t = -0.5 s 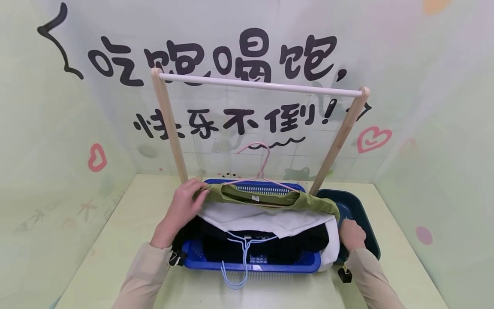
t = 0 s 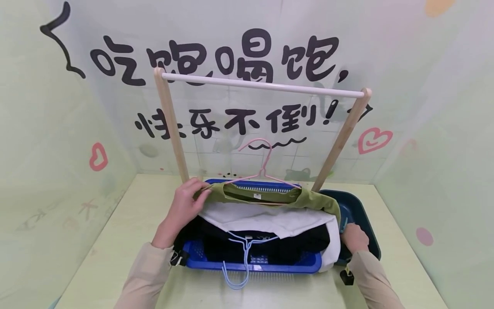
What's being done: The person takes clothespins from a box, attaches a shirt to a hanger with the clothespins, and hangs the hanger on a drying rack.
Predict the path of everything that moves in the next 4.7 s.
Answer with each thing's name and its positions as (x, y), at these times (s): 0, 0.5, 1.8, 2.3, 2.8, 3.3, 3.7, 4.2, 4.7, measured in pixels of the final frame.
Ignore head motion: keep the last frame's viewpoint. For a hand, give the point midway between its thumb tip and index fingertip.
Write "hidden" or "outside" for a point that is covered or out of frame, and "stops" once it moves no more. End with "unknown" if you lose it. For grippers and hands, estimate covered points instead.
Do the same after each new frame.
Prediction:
green T-shirt: (268, 199) (268, 199) (267, 201) (267, 202) (266, 201) (252, 199) (286, 201) stops
gray clothespin: hidden hidden (357, 220) (347, 206) (316, 193) (259, 189) (222, 184) (213, 186) (211, 188)
right hand: (338, 234) (337, 233) (348, 218) (340, 200) (312, 190) (255, 186) (218, 180) (207, 179) (206, 183)

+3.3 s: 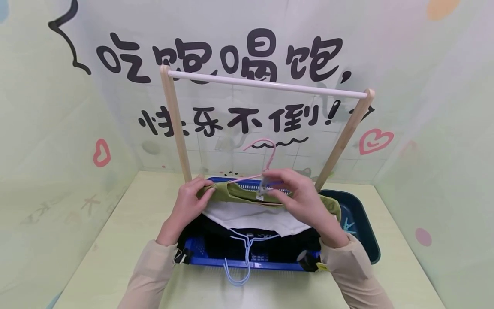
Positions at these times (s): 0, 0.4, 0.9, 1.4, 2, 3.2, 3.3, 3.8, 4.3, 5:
green T-shirt: (255, 197) (288, 200) (287, 200) (287, 201) (287, 203) (266, 199) stops
gray clothespin: (263, 186) (227, 181) (217, 183) stops
right hand: (259, 184) (222, 178) (211, 177) (209, 180) (209, 181) (287, 194) (304, 197) (341, 222) (345, 243) (343, 242)

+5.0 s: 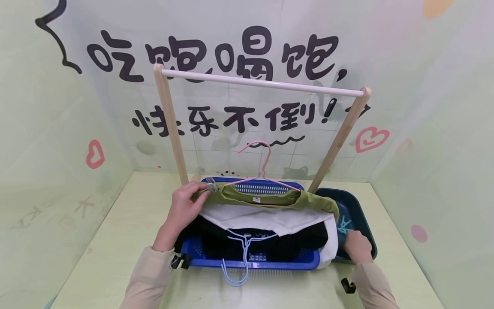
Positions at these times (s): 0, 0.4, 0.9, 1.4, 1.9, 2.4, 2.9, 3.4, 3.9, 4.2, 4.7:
gray clothespin: hidden hidden hidden (355, 225) (344, 198) (324, 186) (315, 187) stops
right hand: (340, 240) (343, 239) (343, 242) (347, 222) (341, 194) (324, 182) (315, 183) (312, 185) (311, 187) (310, 190) (312, 199)

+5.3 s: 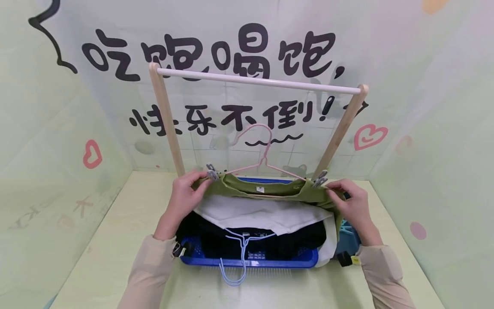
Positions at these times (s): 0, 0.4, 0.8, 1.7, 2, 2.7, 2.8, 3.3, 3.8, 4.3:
green T-shirt: (266, 192) (271, 188) (276, 182) (294, 174) stops
pink hanger: (263, 163) (275, 148) (290, 129) (306, 113) (306, 117) (304, 122) stops
gray clothespin: (212, 173) (223, 156) (238, 134) (254, 115) (255, 118) (254, 122) (254, 123) (255, 125) (255, 123) (261, 119)
gray clothespin: (320, 179) (331, 170) (345, 156) (359, 145) (359, 148) (355, 154) (354, 154) (352, 156) stops
left hand: (205, 179) (214, 163) (228, 144) (245, 124) (246, 127) (246, 131) (246, 132) (246, 133) (244, 132) (238, 128)
right hand: (320, 188) (331, 182) (346, 169) (363, 157) (361, 162) (357, 167) (356, 167) (354, 168) (354, 168) (357, 173)

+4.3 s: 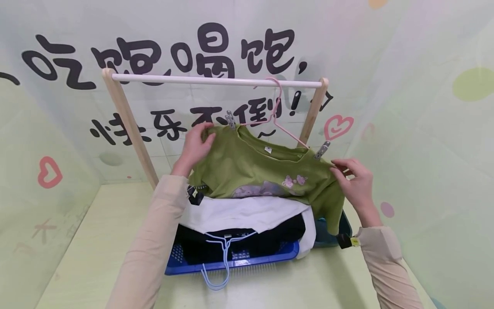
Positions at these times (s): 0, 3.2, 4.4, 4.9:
white shirt: (249, 214) (241, 214) (241, 208) (243, 203)
light blue hanger: (226, 240) (226, 242) (228, 224) (231, 203)
left hand: (208, 130) (178, 223) (178, 214) (178, 205)
right hand: (325, 165) (323, 208) (324, 209) unknown

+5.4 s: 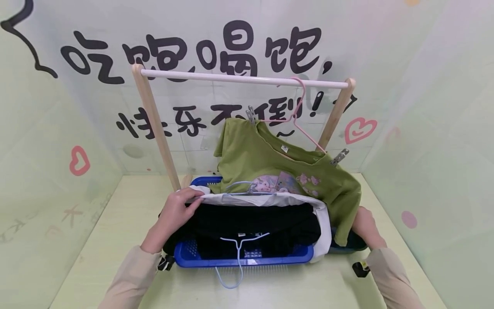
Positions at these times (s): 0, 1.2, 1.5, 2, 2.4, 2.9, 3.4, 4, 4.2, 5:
white shirt: (259, 200) (259, 199) (259, 199) (259, 199) (259, 199) (258, 199) (253, 199) (251, 199) (270, 198) (262, 200)
light blue hanger: (251, 191) (251, 185) (250, 184) (250, 184) (251, 184) (251, 185) (251, 185) (252, 182) (253, 182) (252, 188)
teal clothespin: hidden (367, 214) (371, 216) (362, 215) (333, 207) (296, 203) (273, 202) (235, 200) (226, 199) hidden

